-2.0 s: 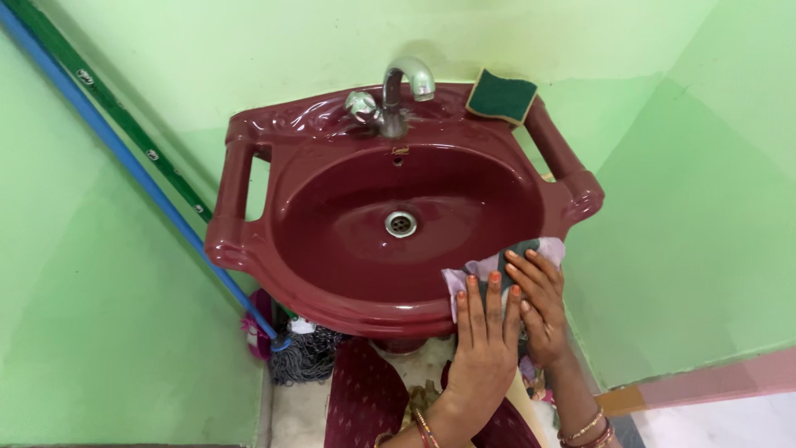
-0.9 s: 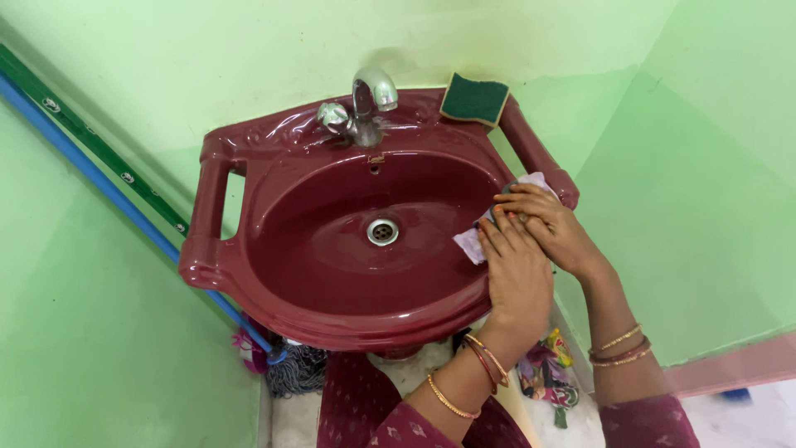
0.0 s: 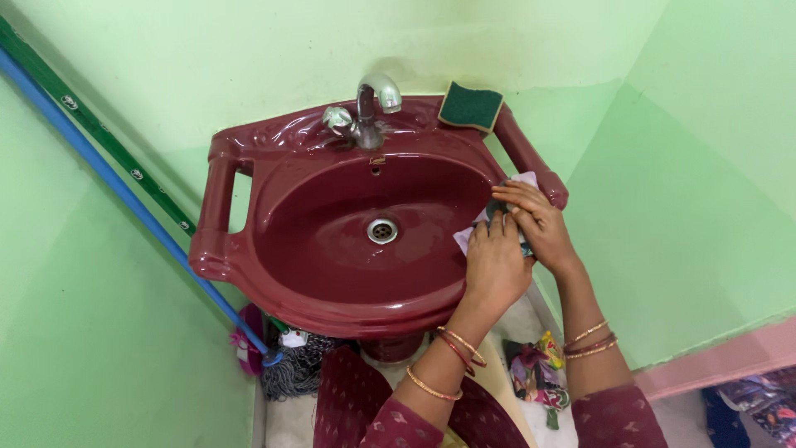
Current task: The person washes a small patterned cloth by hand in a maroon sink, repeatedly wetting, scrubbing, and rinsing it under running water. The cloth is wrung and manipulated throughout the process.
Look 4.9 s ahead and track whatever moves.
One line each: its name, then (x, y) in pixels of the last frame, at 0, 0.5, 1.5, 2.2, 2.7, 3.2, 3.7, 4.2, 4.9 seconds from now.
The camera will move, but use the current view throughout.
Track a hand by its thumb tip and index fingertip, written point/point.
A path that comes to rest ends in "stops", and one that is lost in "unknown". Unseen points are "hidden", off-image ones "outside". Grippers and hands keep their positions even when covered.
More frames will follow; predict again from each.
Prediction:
lilac and dark grey patterned cloth: (501, 217) (496, 243) (502, 207) (500, 239) (463, 284) (494, 259) (515, 226) (515, 209) (494, 246)
left hand: (530, 260)/(508, 214) (506, 287)/(504, 240) (514, 237)/(502, 200) (513, 288)/(514, 240) (475, 348)/(470, 298) (505, 299)/(502, 266) (528, 274)/(520, 240) (528, 246)/(519, 212) (503, 298)/(505, 257)
right hand: (514, 210)/(497, 195) (519, 245)/(506, 221) (512, 202)/(499, 186) (522, 243)/(508, 223) (477, 309)/(476, 271) (506, 271)/(499, 243) (522, 239)/(516, 212) (518, 217)/(507, 199) (506, 260)/(498, 237)

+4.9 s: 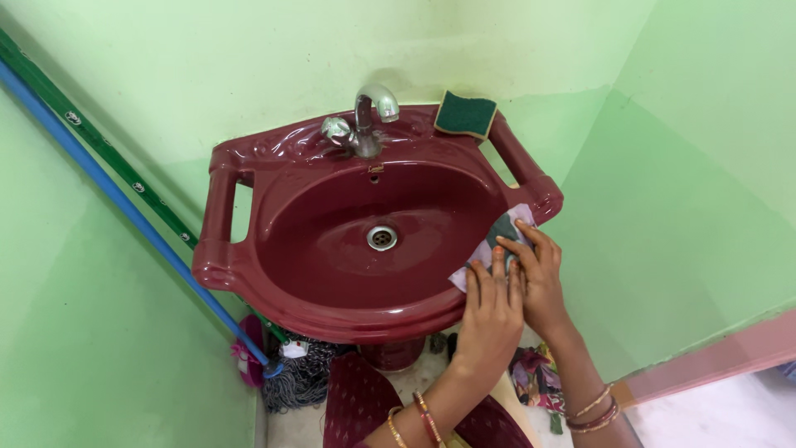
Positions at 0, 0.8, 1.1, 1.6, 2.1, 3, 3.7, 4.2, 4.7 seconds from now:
lilac and dark grey patterned cloth: (498, 249) (506, 241) (508, 242) (489, 266) (466, 282) (415, 307) (401, 318) (351, 320) (331, 322)
left hand: (508, 300)/(508, 259) (521, 292)/(521, 251) (520, 290)/(519, 262) (488, 320)/(491, 309) (482, 346)/(467, 327) (404, 347)/(402, 342) (394, 356)/(396, 320) (339, 352)/(339, 323) (315, 358)/(314, 330)
right hand: (510, 263)/(501, 240) (527, 252)/(511, 229) (522, 260)/(512, 232) (495, 292)/(497, 259) (484, 300)/(475, 275) (426, 327)/(423, 290) (403, 356)/(403, 311) (345, 358)/(349, 314) (354, 369)/(330, 337)

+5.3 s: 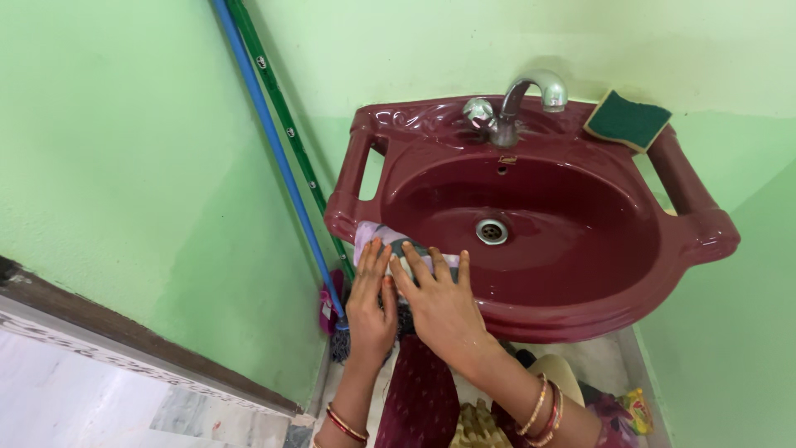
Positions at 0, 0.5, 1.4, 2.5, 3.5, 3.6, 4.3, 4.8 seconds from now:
lilac and dark grey patterned cloth: (402, 254) (384, 211) (417, 155) (459, 144) (529, 155) (533, 152) (549, 145) (572, 153)
left hand: (385, 275)/(386, 247) (381, 226)/(371, 203) (407, 168)/(406, 149) (451, 154)/(466, 135) (521, 177)/(521, 144) (522, 175)/(523, 145) (543, 175)/(538, 136) (562, 197)/(569, 141)
right hand: (417, 296)/(398, 255) (403, 235)/(384, 208) (439, 179)/(417, 152) (478, 162)/(469, 149) (545, 142)/(547, 148) (539, 145)/(546, 149) (549, 148)/(549, 143) (572, 185)/(578, 146)

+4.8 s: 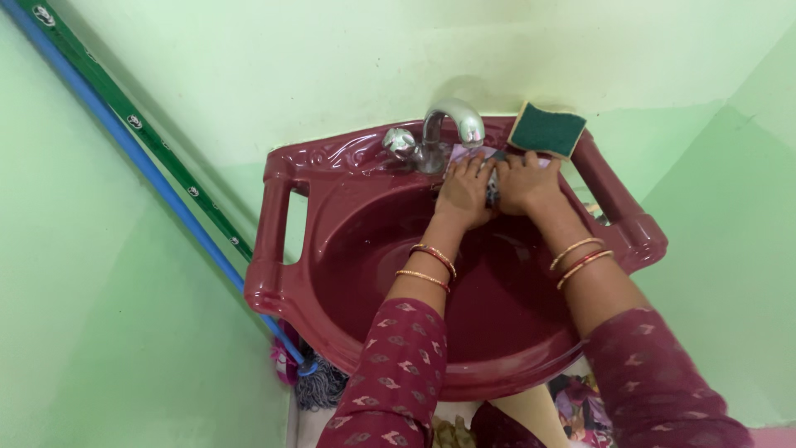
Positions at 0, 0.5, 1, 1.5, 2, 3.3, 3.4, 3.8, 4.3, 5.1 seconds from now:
lilac and dark grey patterned cloth: (496, 169) (521, 178) (548, 197) (493, 168) (503, 171) (508, 183) (492, 183) (466, 188) (463, 187) (431, 189)
left hand: (495, 213)/(490, 157) (510, 216)/(527, 173) (539, 224)/(563, 193) (482, 190)/(481, 163) (492, 202)/(494, 165) (491, 204)/(501, 171) (472, 206)/(484, 172) (436, 211)/(453, 175) (433, 206)/(450, 175) (411, 200)/(430, 179)
right hand: (502, 201)/(500, 161) (536, 197)/(537, 185) (563, 222)/(569, 217) (497, 187)/(493, 160) (517, 195)/(506, 165) (500, 209)/(511, 172) (486, 224)/(494, 175) (434, 228)/(461, 176) (442, 206)/(456, 176) (407, 206)/(442, 179)

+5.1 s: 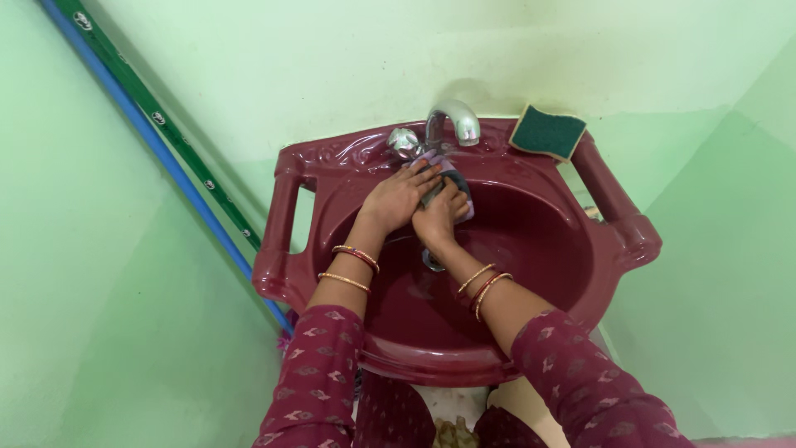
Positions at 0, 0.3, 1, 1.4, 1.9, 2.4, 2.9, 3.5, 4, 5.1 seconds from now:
lilac and dark grey patterned cloth: (440, 185) (419, 185) (367, 214) (351, 240) (373, 296) (351, 242) (394, 193) (383, 194) (347, 236) (375, 212)
left hand: (420, 196)/(439, 176) (399, 199)/(418, 178) (350, 221)/(364, 210) (333, 247)/(327, 247) (348, 297)/(349, 287) (358, 281)/(355, 244) (391, 219)/(406, 203) (389, 216)/(393, 202) (351, 255)/(341, 242) (364, 245)/(368, 211)
right hand: (416, 202)/(451, 176) (404, 202)/(428, 177) (384, 241)/(377, 204) (374, 257)/(353, 225) (379, 298)/(360, 293) (362, 282)/(354, 242) (380, 214)/(405, 198) (377, 226)/(397, 197) (348, 269)/(344, 234) (369, 253)/(378, 205)

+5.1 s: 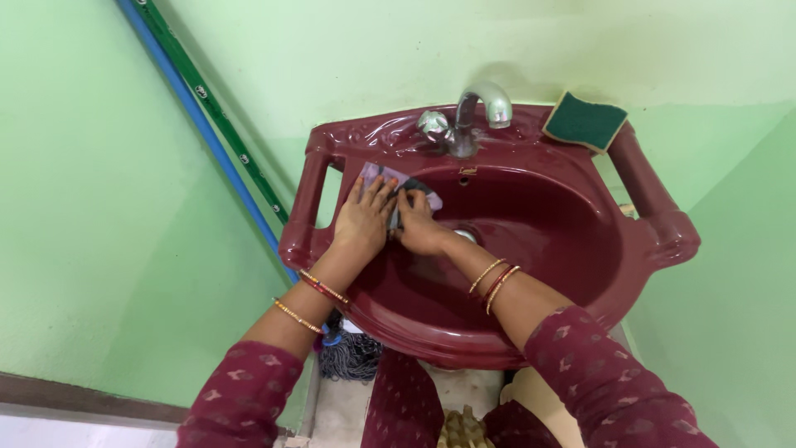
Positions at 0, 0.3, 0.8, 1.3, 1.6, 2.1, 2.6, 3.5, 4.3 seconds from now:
lilac and dark grey patterned cloth: (400, 195) (405, 183) (423, 182) (427, 180) (429, 179) (452, 188) (503, 189) (512, 185) (496, 181)
left hand: (388, 228)/(394, 193) (402, 216)/(399, 182) (466, 225)/(424, 189) (462, 192)/(418, 176) (470, 188)/(422, 179) (488, 210)/(470, 200) (524, 207)/(508, 196) (528, 221)/(509, 206) (512, 224)/(476, 196)
right hand: (392, 235)/(404, 189) (422, 218)/(410, 177) (445, 201)/(422, 183) (444, 198)/(429, 186) (435, 193)/(426, 184) (434, 200)/(440, 197) (480, 205)/(486, 201) (470, 188)/(467, 185) (500, 202)/(482, 190)

